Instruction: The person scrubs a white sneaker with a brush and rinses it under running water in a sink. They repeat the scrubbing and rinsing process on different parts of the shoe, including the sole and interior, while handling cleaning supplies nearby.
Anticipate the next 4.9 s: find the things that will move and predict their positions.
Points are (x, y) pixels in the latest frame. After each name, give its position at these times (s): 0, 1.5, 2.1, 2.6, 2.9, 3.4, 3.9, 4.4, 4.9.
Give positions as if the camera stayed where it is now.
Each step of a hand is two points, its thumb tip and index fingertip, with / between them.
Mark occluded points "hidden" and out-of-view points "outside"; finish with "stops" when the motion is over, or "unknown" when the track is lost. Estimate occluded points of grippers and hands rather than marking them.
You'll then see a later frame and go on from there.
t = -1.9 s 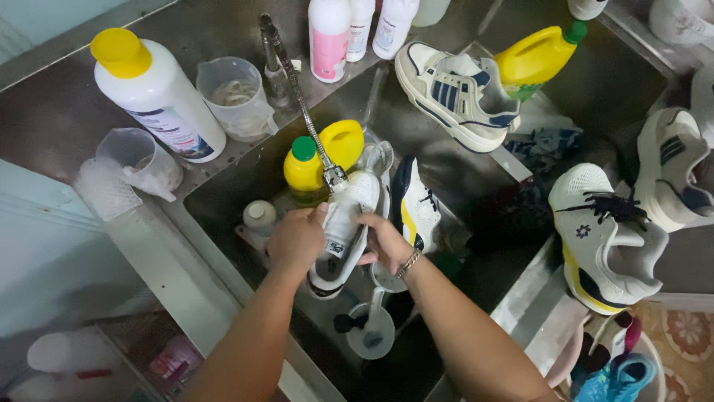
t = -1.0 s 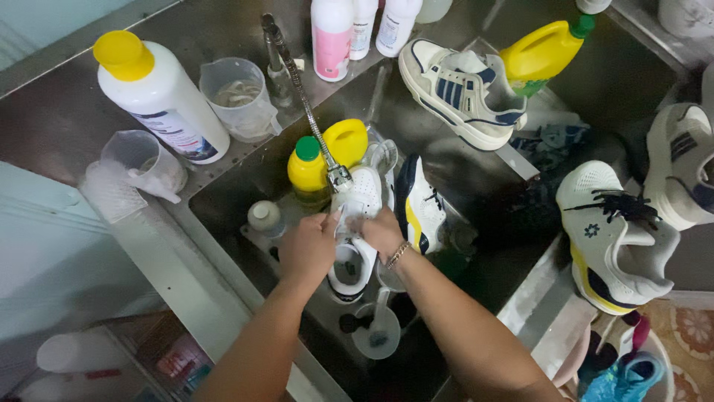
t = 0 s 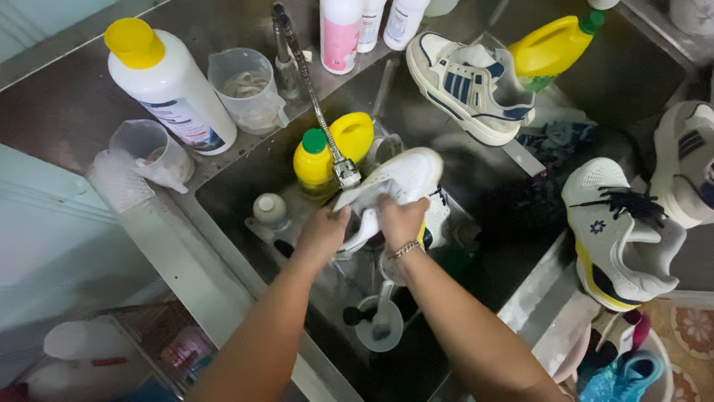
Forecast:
white sneaker with black swoosh: (388, 195) (447, 185) (447, 192) (421, 258) (449, 198) (391, 279) outside (499, 329) (493, 284)
left hand: (351, 204)/(336, 207) (370, 213)/(383, 201) (356, 206)/(373, 197) (370, 180)/(392, 180) (379, 214)/(382, 207) (374, 244)/(376, 225) (520, 400)/(534, 318) (502, 401)/(518, 321) (475, 360)/(482, 295)
right hand: (384, 196)/(411, 198) (435, 196)/(477, 189) (437, 207)/(472, 194) (413, 277)/(462, 263) (431, 215)/(482, 201) (531, 354)/(486, 310) outside (539, 342)/(532, 334) (485, 312)/(497, 300)

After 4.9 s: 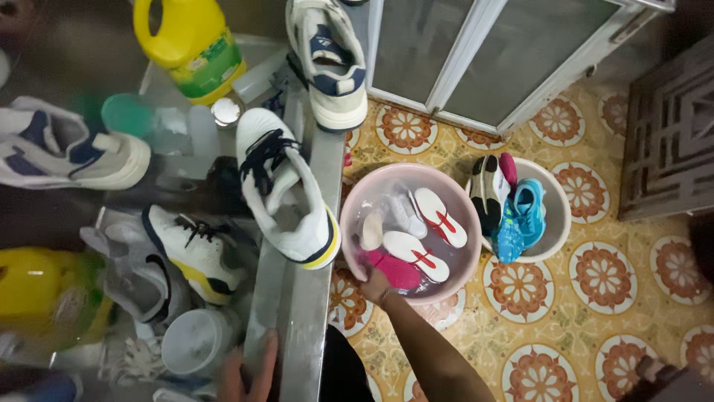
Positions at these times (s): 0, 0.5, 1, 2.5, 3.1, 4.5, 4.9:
white sneaker with black swoosh: (134, 279) (134, 279) (134, 279) (95, 285) (48, 249) outside (44, 365)
left hand: (297, 374)/(251, 319) (276, 390)/(226, 326) outside (29, 310)/(75, 294) (29, 327)/outside outside outside
right hand: (352, 281)/(361, 259) (333, 281)/(330, 269) (71, 367)/(63, 359) (45, 317)/(57, 311) (92, 327)/(94, 311) outside outside

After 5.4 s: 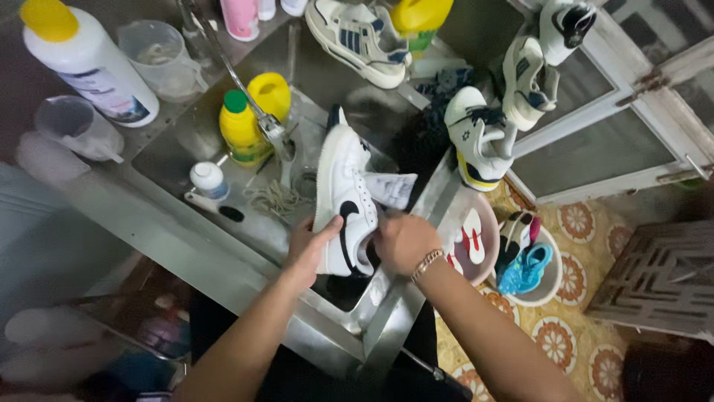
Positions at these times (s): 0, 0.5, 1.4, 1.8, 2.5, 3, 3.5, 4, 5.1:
white sneaker with black swoosh: (346, 203) (358, 213) (365, 218) (366, 217) (368, 217) (368, 221) (368, 222) (353, 206) (331, 190)
left hand: (339, 218)/(340, 216) (353, 224)/(354, 222) (361, 230)/(361, 226) (361, 233)/(362, 225) (362, 233)/(363, 229) (362, 239)/(362, 230) (359, 235)/(362, 235) (335, 217)/(355, 220) (318, 203)/(334, 205)
right hand: (380, 241)/(377, 231) (389, 261)/(379, 250) (398, 258)/(388, 254) (408, 266)/(392, 266) (409, 278)/(394, 266) (399, 268)/(392, 256) (400, 266)/(391, 259) (366, 241)/(366, 233) (348, 216)/(343, 213)

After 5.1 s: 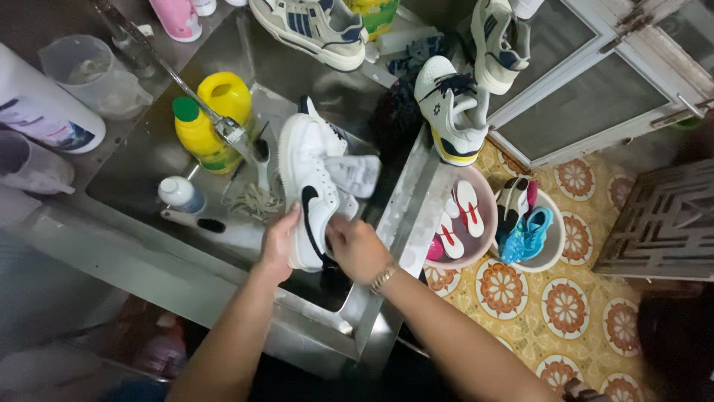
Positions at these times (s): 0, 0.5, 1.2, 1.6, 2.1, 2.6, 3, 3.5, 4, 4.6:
white sneaker with black swoosh: (312, 190) (334, 202) (324, 190) (319, 182) (323, 186) (333, 197) (335, 203) (353, 218) (354, 216) (360, 218)
white scrub brush with blue bristles: hidden hidden hidden (348, 248) (350, 246) (361, 257) (367, 213) (376, 252) (371, 258) (372, 265)
left hand: (300, 206)/(319, 205) (312, 213)/(328, 206) (308, 206)/(324, 202) (304, 200)/(306, 187) (309, 203)/(317, 199) (314, 210)/(319, 194) (320, 217)/(333, 216) (333, 220)/(348, 219) (335, 220)/(349, 219) (339, 225)/(350, 219)
right hand: (329, 216)/(324, 213) (334, 214)/(335, 204) (353, 232)/(345, 224) (358, 262)/(350, 255) (357, 259)/(352, 247) (374, 278)/(367, 268) (381, 227)/(386, 247) (391, 255)/(384, 241) (395, 261)/(373, 252) (398, 271)/(383, 257)

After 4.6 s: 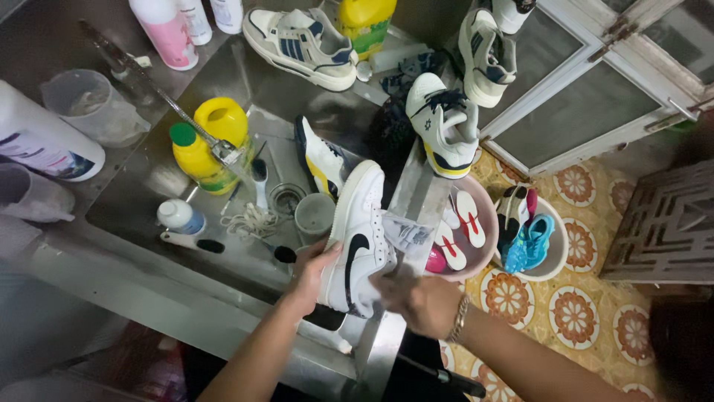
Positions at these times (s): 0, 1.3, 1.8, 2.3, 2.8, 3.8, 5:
white sneaker with black swoosh: (358, 240) (355, 245) (322, 227) (331, 227) (312, 283) (280, 302) (286, 302)
white scrub brush with blue bristles: (371, 287) (371, 296) (441, 269) (389, 258) (373, 268) (342, 287) (328, 303)
left hand: (336, 248)/(348, 241) (334, 252)/(348, 251) (303, 238)/(341, 241) (302, 245)/(339, 245) (290, 315)/(242, 287) (322, 307)/(309, 308) (320, 314)/(315, 315)
right hand: (397, 293)/(382, 279) (380, 289)/(369, 299) (444, 300)/(437, 275) (376, 287)/(386, 260) (352, 279)/(338, 244) (357, 311)/(348, 290) (354, 308)/(341, 279)

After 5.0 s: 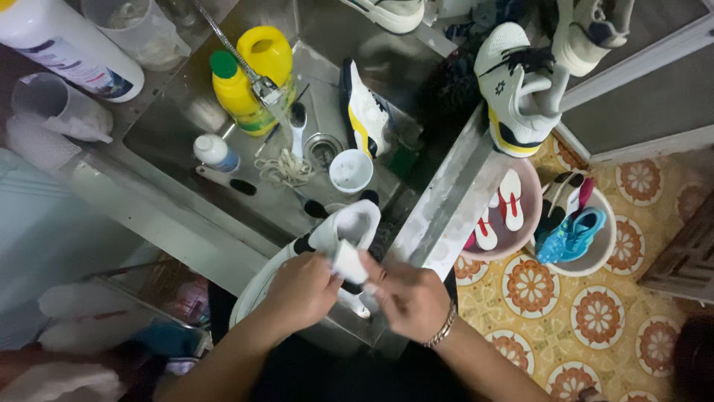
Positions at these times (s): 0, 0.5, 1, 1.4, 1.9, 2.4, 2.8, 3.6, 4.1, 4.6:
white sneaker with black swoosh: (310, 257) (308, 259) (304, 259) (307, 257) (312, 246) (294, 216) (313, 191) (305, 139) (301, 122) (308, 120)
white scrub brush with blue bristles: (353, 266) (352, 265) (374, 243) (366, 251) (407, 193) hidden hidden (342, 246) stops
left hand: (343, 275)/(337, 275) (341, 279)/(335, 279) (343, 268)/(336, 262) (345, 268)/(339, 265) (332, 239)/(328, 222) (267, 166)/(288, 164) (270, 146)/(291, 153) (281, 134)/(278, 133) (209, 82)/(190, 76) (185, 35)/(165, 26)
right hand: (379, 276)/(371, 244) (375, 278)/(365, 248) (379, 269)/(376, 246) (385, 269)/(382, 256) (414, 222)/(417, 194) (338, 231)/(331, 193) (299, 218)/(320, 161) (299, 129)/(302, 139) (287, 114)/(319, 117) (300, 132)/(322, 101)

